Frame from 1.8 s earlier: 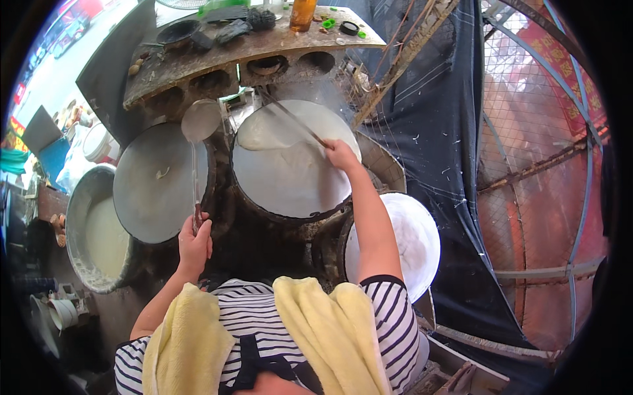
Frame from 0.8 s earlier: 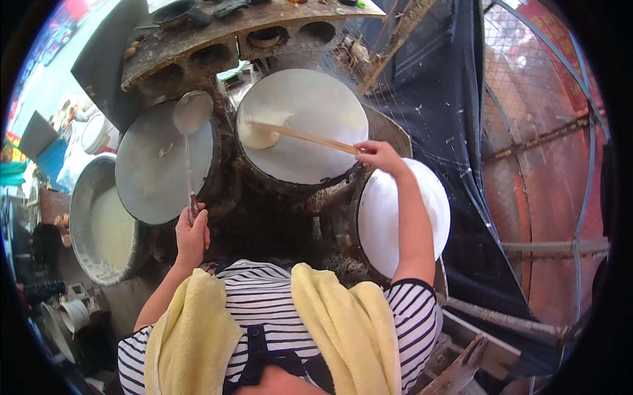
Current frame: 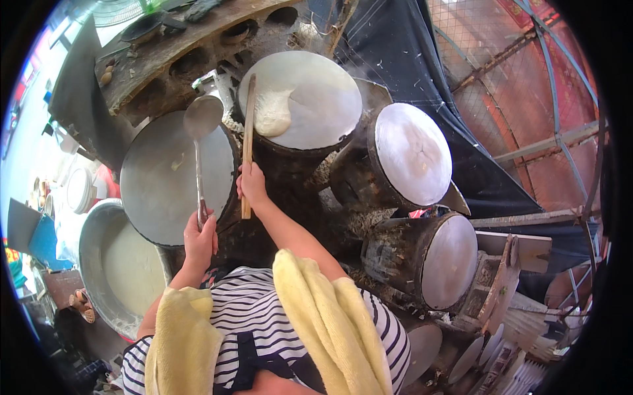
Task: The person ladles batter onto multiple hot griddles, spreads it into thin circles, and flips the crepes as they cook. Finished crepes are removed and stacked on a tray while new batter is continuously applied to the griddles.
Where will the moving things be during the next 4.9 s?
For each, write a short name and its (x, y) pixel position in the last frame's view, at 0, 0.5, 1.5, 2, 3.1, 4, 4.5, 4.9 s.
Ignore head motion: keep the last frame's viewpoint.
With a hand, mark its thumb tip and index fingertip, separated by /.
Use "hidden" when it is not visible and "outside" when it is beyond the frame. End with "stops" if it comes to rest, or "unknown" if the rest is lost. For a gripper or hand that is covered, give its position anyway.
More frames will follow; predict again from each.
long-handled metal ladle: (198, 158) (217, 156) (264, 158) (272, 152) (255, 146) (274, 136) (270, 134) (251, 127)
long flat wooden spreader stick: (248, 146) (260, 150) (290, 171) (316, 163) (352, 116) (349, 119) (337, 114) (341, 110)
left hand: (213, 216)/(213, 212) (227, 218)/(227, 215) (271, 221)/(268, 217) (279, 212)/(277, 209) (259, 206)/(259, 203) (272, 194)/(272, 192) (269, 190)/(269, 189) (258, 182)/(258, 179)
right hand: (247, 161)/(242, 170) (265, 164)/(259, 177) (296, 180)/(295, 193) (323, 173)/(320, 189) (355, 146)/(358, 124) (346, 145)/(352, 122) (341, 140)/(343, 118) (344, 137)/(342, 116)

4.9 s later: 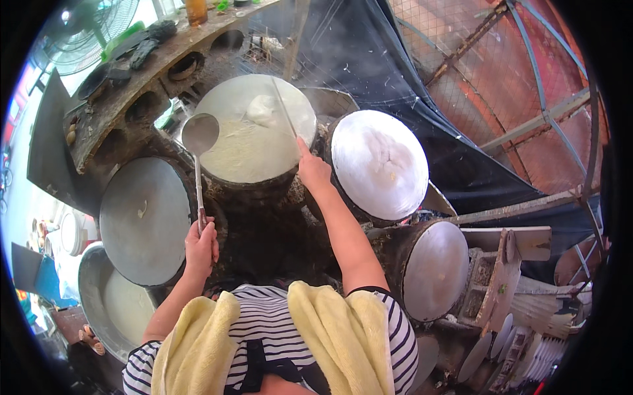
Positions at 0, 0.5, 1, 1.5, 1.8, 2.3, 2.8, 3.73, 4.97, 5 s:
long-handled metal ladle: (198, 171) (217, 118) (208, 155) (188, 131) (186, 151) (197, 166) (247, 172) (191, 273) (146, 318) (145, 318)
long flat wooden spreader stick: (295, 133) (291, 178) (235, 168) (290, 150) (274, 167) (315, 170) (334, 216) (394, 198) (154, 307) (153, 307)
left hand: (211, 224)/(213, 221) (217, 157)/(210, 146) (211, 163)/(220, 167) (180, 141)/(199, 139) (182, 164)/(199, 162) (191, 183)/(206, 185) (228, 192)/(244, 197) (192, 313)/(209, 306) (155, 320)/(158, 323) (153, 320)/(155, 323)
right hand: (301, 162)/(296, 139) (285, 203)/(297, 184) (232, 187)/(240, 168) (298, 174)/(294, 156) (277, 186)/(279, 170) (307, 191)/(313, 175) (326, 241)/(336, 233) (373, 225)/(373, 223) (162, 305)/(165, 302) (161, 305)/(164, 302)

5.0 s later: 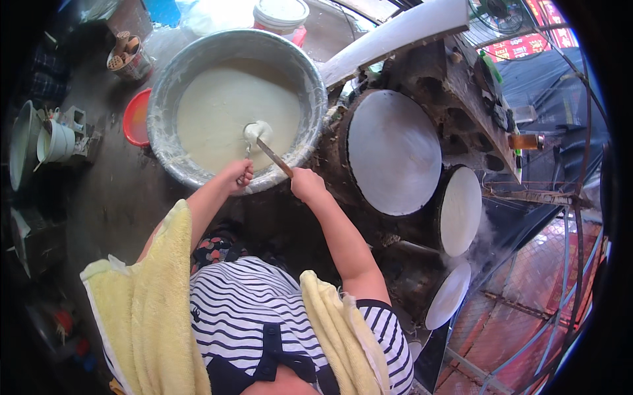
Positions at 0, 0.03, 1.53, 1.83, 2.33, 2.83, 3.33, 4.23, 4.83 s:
long-handled metal ladle: (248, 150) (250, 150) (458, 232) (476, 311) (450, 320) (446, 313) (453, 306) (462, 291) (461, 287)
long flat wooden spreader stick: (282, 165) (284, 166) (411, 282) (414, 326) (414, 329) (416, 321) (424, 323) (429, 320) (441, 308)
left hand: (251, 163)/(251, 169) (252, 161)/(252, 166) (437, 235)/(435, 241) (474, 306)/(468, 311) (442, 321)/(439, 319) (434, 307)/(441, 306) (438, 300)/(448, 299) (443, 292)/(449, 285) (442, 289)/(447, 281)
right hand: (296, 179)/(297, 180) (298, 180)/(299, 181) (388, 291)/(390, 286) (401, 327)/(402, 324) (403, 329)/(404, 325) (407, 318)/(409, 319) (415, 321)/(417, 321) (419, 320)/(421, 318) (430, 311)/(433, 309)

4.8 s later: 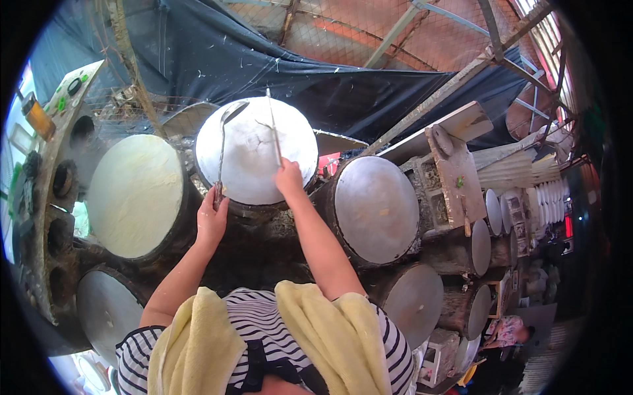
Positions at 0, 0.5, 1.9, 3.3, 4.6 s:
long-handled metal ladle: (223, 151) (206, 156) (181, 185) (182, 244) (153, 232)
long flat wooden spreader stick: (277, 146) (291, 140) (265, 146) (244, 130) (223, 217)
left hand: (225, 200)/(217, 188) (215, 204)/(206, 192) (204, 229)/(195, 220) (207, 294)/(192, 283) (183, 289)/(174, 276)
right hand: (282, 169)/(281, 160) (292, 161)/(294, 153) (286, 158)/(278, 153) (285, 132)/(273, 130) (222, 227)/(214, 237)

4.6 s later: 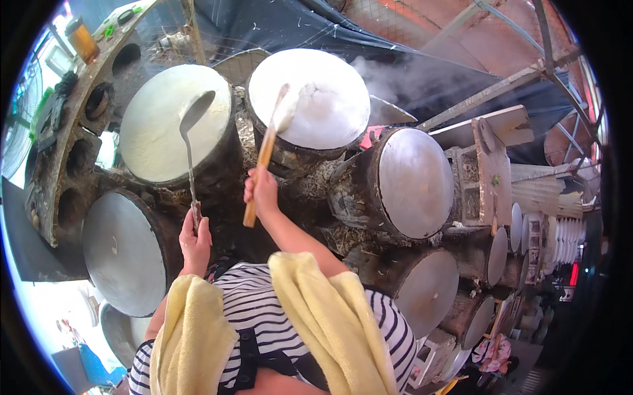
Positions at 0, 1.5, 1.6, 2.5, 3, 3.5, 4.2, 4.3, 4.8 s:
long-handled metal ladle: (189, 155) (245, 167) (252, 168) (259, 152) (244, 140) (262, 135) (271, 127) (270, 126) (253, 120)
long flat wooden spreader stick: (265, 155) (322, 163) (335, 163) (349, 138) (354, 124) (351, 127) (362, 128) (353, 149) (336, 135)
left hand: (205, 220)/(200, 206) (252, 230)/(249, 216) (257, 231)/(253, 217) (259, 211)/(257, 199) (241, 196)/(242, 185) (254, 188)/(256, 178) (263, 182)/(264, 172) (261, 180)/(262, 169) (250, 172)/(251, 163)
right hand: (262, 166)/(251, 175) (325, 171)/(318, 186) (336, 170)/(327, 184) (350, 153)/(347, 168) (355, 162)/(363, 144) (350, 143)/(358, 132) (353, 157)/(363, 144) (342, 174)/(355, 160) (338, 151)/(341, 134)

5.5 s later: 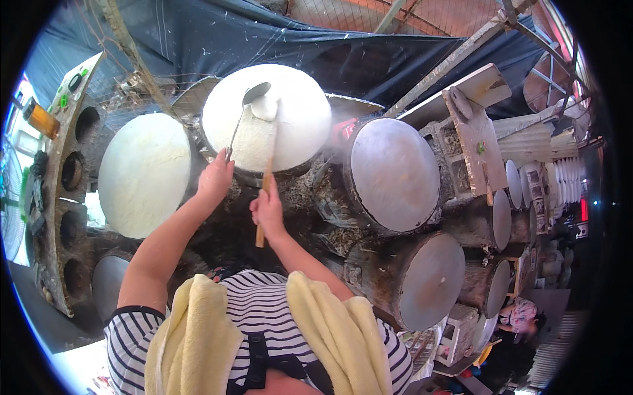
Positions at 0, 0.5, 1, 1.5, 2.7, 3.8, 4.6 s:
long-handled metal ladle: (237, 125) (218, 132) (222, 134) (268, 155) (329, 297) outside outside
long flat wooden spreader stick: (269, 172) (285, 156) (314, 156) (358, 237) (403, 324) outside outside
left hand: (231, 162)/(225, 152) (200, 153)/(223, 145) (201, 162)/(222, 155) (237, 182)/(258, 179) (298, 324)/(314, 313) outside outside
right hand: (260, 192)/(270, 175) (292, 183)/(295, 165) (313, 177)/(319, 161) (353, 253)/(356, 240) (395, 338)/(400, 328) outside outside

